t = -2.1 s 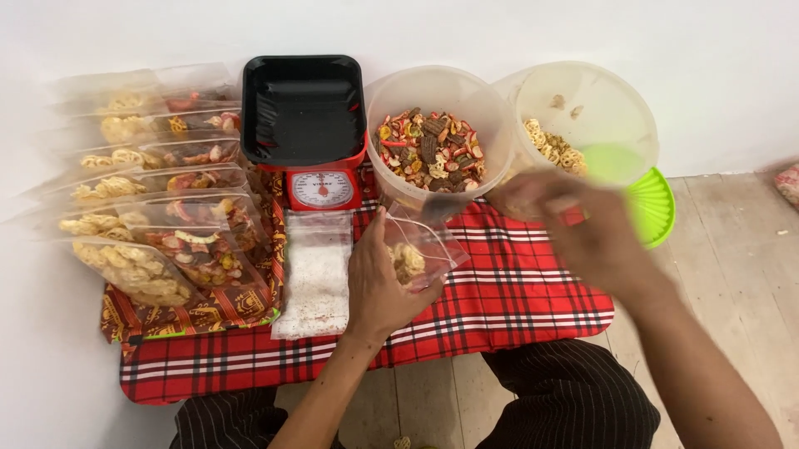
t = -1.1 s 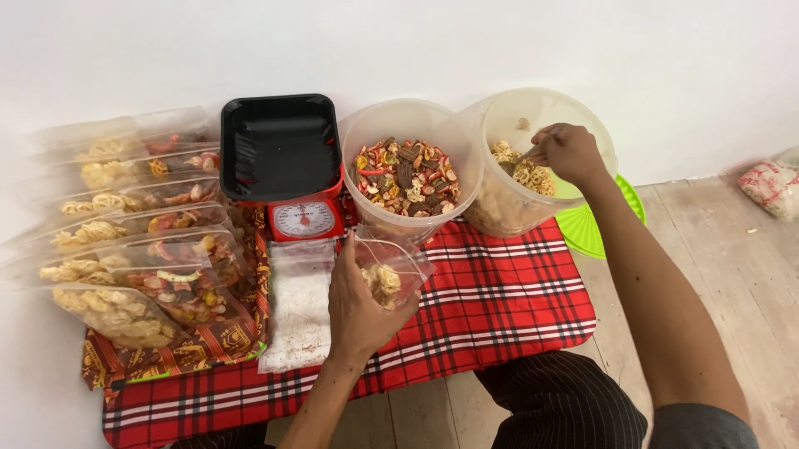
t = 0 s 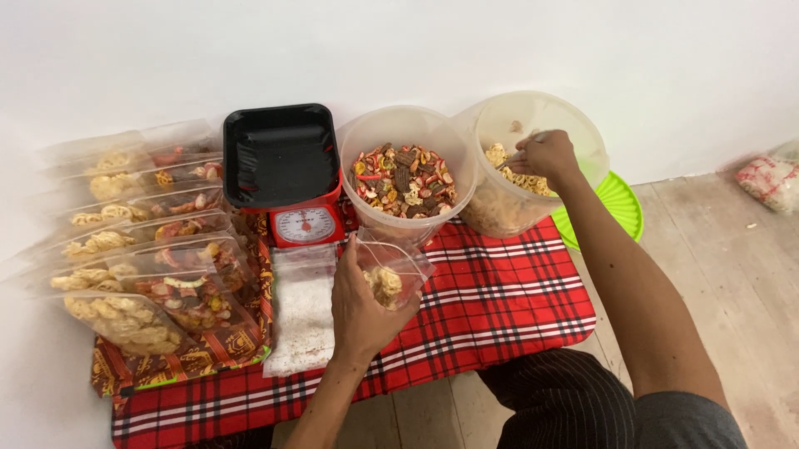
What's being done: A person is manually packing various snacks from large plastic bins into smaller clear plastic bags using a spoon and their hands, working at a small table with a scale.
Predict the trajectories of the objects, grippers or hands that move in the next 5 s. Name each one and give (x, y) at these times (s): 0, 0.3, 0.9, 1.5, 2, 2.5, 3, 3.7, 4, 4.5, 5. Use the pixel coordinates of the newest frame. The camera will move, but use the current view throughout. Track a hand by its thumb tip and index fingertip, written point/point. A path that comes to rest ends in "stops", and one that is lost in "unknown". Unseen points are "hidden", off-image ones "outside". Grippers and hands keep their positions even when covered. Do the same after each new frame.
clear zip bag of pale yellow snacks: (390, 276) (389, 276) (387, 275) (387, 275) (388, 276) (389, 272) (382, 278) (387, 276) (385, 273) (365, 273) (387, 296)
metal spoon: (509, 162) (509, 163) (532, 154) (561, 149) (520, 171) (420, 222) (357, 202) (394, 237) (534, 145) hidden hidden
left hand: (418, 297)/(354, 235) (418, 298)/(353, 235) (419, 296)/(353, 233) (420, 297)/(352, 234) (418, 295)/(351, 238) (416, 299)/(350, 239) (415, 305)/(349, 244) (410, 308)/(350, 249) (410, 299)/(345, 249) (408, 303)/(319, 248) (380, 314)/(363, 268)
right hand: (527, 142)/(519, 149) (522, 146)/(514, 152) (549, 140)/(536, 147) (595, 137)/(577, 140) (554, 149)/(537, 156) (419, 202)/(419, 205) (362, 227)/(381, 223) (410, 241)/(397, 229) (581, 146)/(565, 139) (509, 190)/(510, 184) (400, 294)/(381, 269)

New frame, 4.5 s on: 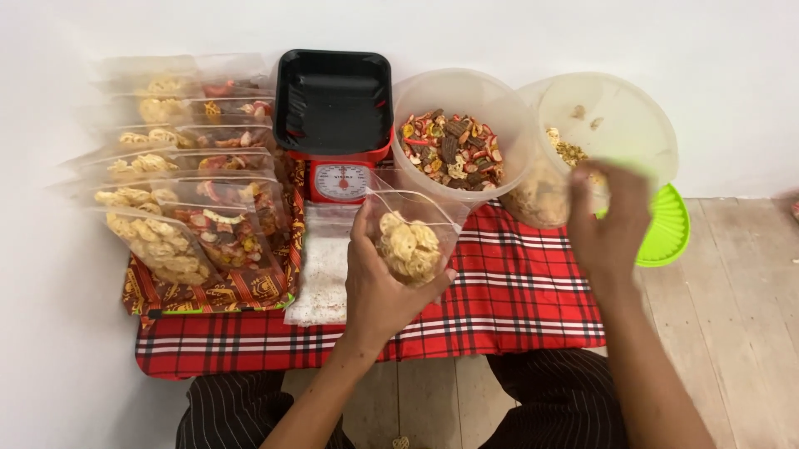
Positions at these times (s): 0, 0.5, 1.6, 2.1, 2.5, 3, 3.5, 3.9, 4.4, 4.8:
clear zip bag of pale yellow snacks: (411, 237) (430, 265) (413, 275) (411, 277) (419, 287) (424, 286) (435, 288) (444, 274) (462, 266) (449, 260)
left hand: (451, 275)/(368, 203) (424, 281)/(408, 232) (411, 258)/(405, 231) (404, 253)/(407, 230) (413, 259)/(418, 242) (421, 262)/(423, 248) (433, 266)/(432, 251) (438, 291)/(437, 271) (434, 282)/(451, 262) (427, 275)/(425, 243)
right hand: (578, 174)/(579, 169) (444, 265)/(427, 236) (427, 307)/(412, 252) (421, 303)/(406, 260) (440, 261)/(424, 250) (435, 280)/(431, 259) (445, 259)/(437, 249) (462, 254)/(457, 244) (487, 240)/(480, 226) (480, 242)/(462, 234)

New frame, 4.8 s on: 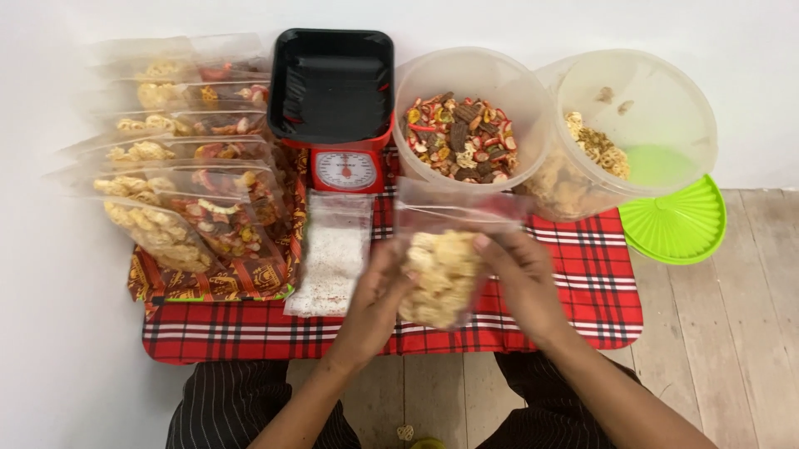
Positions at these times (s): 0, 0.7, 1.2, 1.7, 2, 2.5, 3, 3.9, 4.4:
clear zip bag of pale yellow snacks: (447, 258) (409, 254) (413, 248) (412, 248) (413, 248) (414, 244) (419, 249) (433, 255) (428, 256)
metal spoon: hidden hidden (586, 141) (583, 132) (596, 136) (633, 132) (667, 118) (467, 222) (439, 218)
left hand: (421, 274)/(423, 239) (461, 290)/(372, 202) (464, 285)/(378, 192) (466, 286)/(379, 190) (467, 285)/(379, 190) (463, 278)/(380, 192) (464, 282)/(388, 197) (470, 296)/(405, 206) (469, 295)/(403, 205)
right hand: (480, 240)/(463, 230) (605, 155)/(645, 117) (592, 129)/(586, 124) (601, 115)/(587, 123) (614, 115)/(598, 129) (675, 109)/(649, 121) (745, 104)/(716, 115) (483, 196)/(485, 201) (454, 200)/(455, 175)

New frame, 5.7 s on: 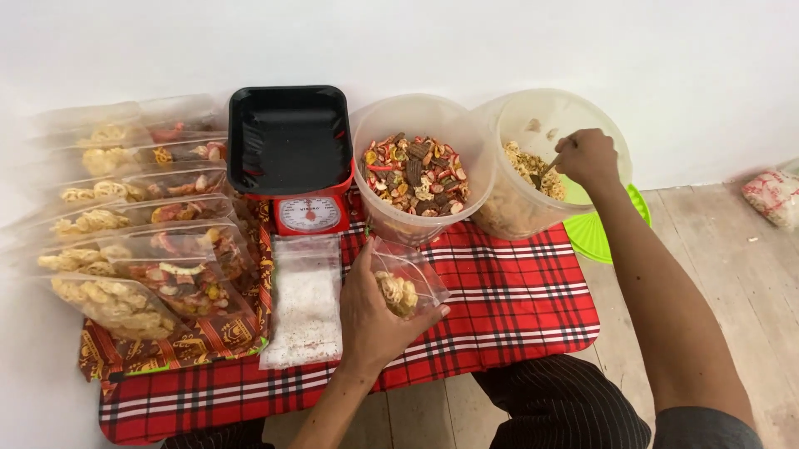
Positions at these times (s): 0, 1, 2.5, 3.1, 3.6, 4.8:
metal spoon: (551, 166) (557, 151) (445, 267) (438, 280) (435, 281) (430, 281)
right hand: (561, 149)/(556, 155) (588, 132)/(573, 140) (477, 258)/(464, 254) (469, 288)/(461, 268) (452, 275)/(449, 265) (451, 267)/(447, 261)

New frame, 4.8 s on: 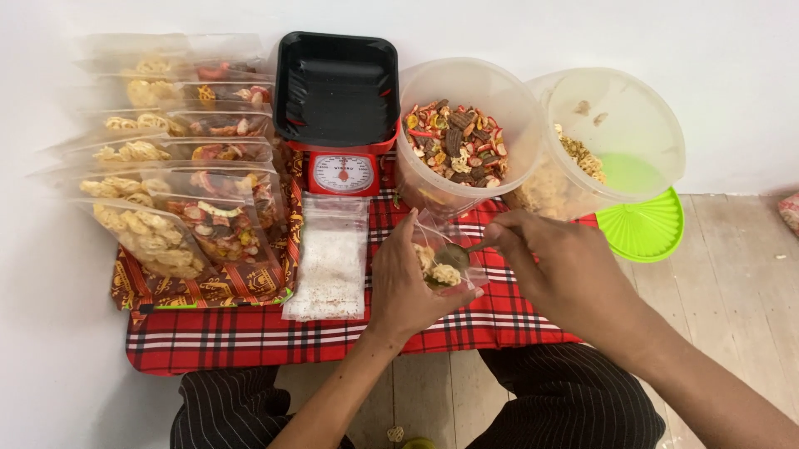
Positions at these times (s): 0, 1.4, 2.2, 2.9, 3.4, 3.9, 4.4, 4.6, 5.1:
metal spoon: (474, 248) (589, 150) (589, 155) (663, 145) (499, 203) (486, 230) (468, 234) (473, 229) (503, 204)
right hand: (499, 237)/(493, 230) (603, 133)/(597, 141) (602, 140)/(586, 150) (728, 124)/(708, 137) (537, 171)/(525, 181) (519, 214)/(512, 206) (493, 230)/(486, 222) (505, 232)/(497, 223) (588, 231)/(559, 219)

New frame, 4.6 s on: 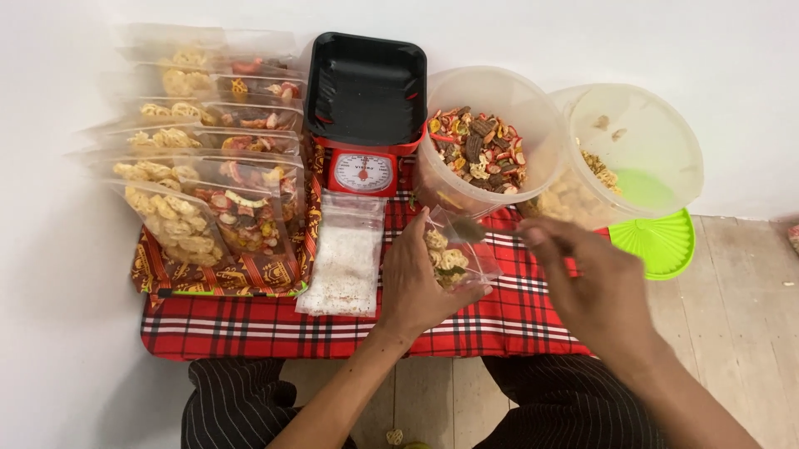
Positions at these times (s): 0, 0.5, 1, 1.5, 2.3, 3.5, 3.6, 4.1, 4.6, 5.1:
metal spoon: (498, 232) (527, 210) (607, 169) (605, 166) (601, 162) (668, 159) (689, 157) (537, 217) (515, 234) (522, 248)
right hand: (531, 237)/(522, 227) (610, 241)/(583, 228) (627, 158)/(612, 156) (620, 149)/(605, 158) (607, 147)/(598, 152) (717, 150)/(704, 157) (751, 145)/(730, 154) (579, 200)/(562, 191) (553, 239)/(544, 229) (565, 254)/(555, 244)

